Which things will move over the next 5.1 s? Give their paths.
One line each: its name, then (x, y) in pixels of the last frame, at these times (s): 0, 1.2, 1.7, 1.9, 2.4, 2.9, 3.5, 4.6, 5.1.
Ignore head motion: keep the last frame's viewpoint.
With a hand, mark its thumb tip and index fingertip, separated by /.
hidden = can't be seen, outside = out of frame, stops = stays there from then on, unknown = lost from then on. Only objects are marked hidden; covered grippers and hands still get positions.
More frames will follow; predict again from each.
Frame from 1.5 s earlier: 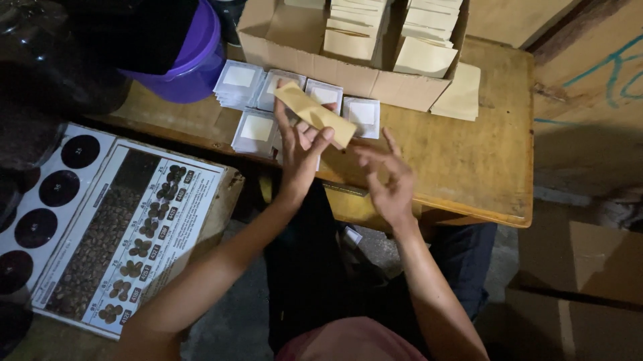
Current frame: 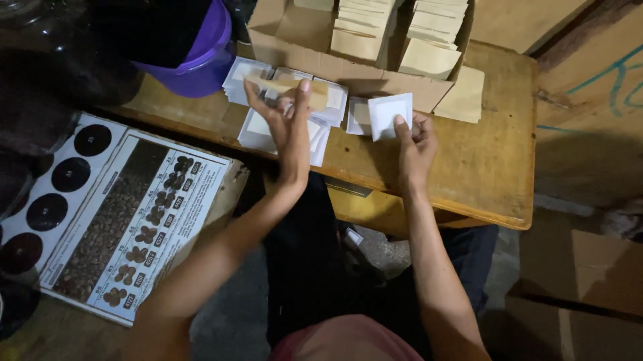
tan paper envelope: (288, 92) (329, 95) (331, 98) (333, 100) (336, 103) (346, 115) (359, 116) (391, 127) (373, 0)
white square filter sachet: (390, 115) (374, 122) (377, 123) (379, 125) (377, 125) hidden hidden hidden hidden
left hand: (305, 82)/(245, 83) (353, 86)/(289, 84) (355, 85)/(294, 87) (362, 90)/(298, 88) (360, 94)/(299, 91) (369, 99)/(309, 95) (341, 88)/(331, 106) (371, 107)/(369, 100) outside
right hand: (399, 116)/(406, 112) (367, 128)/(375, 116) (371, 130)/(379, 119) (369, 132)/(385, 121) (370, 131)/(386, 115) (377, 137)/(397, 98) (360, 140)/(398, 109) (423, 93)/(428, 86) outside

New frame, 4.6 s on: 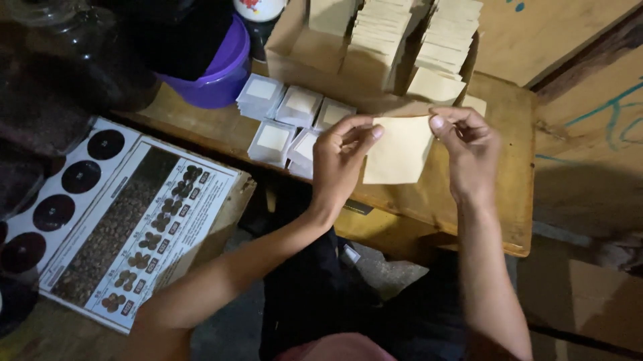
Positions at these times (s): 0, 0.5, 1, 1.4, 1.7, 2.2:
tan paper envelope: (398, 149) (387, 32) outside outside outside outside
left hand: (380, 130)/(378, 123) outside outside outside outside outside
right hand: (430, 118)/(435, 112) (429, 16)/(438, 10) outside outside outside outside

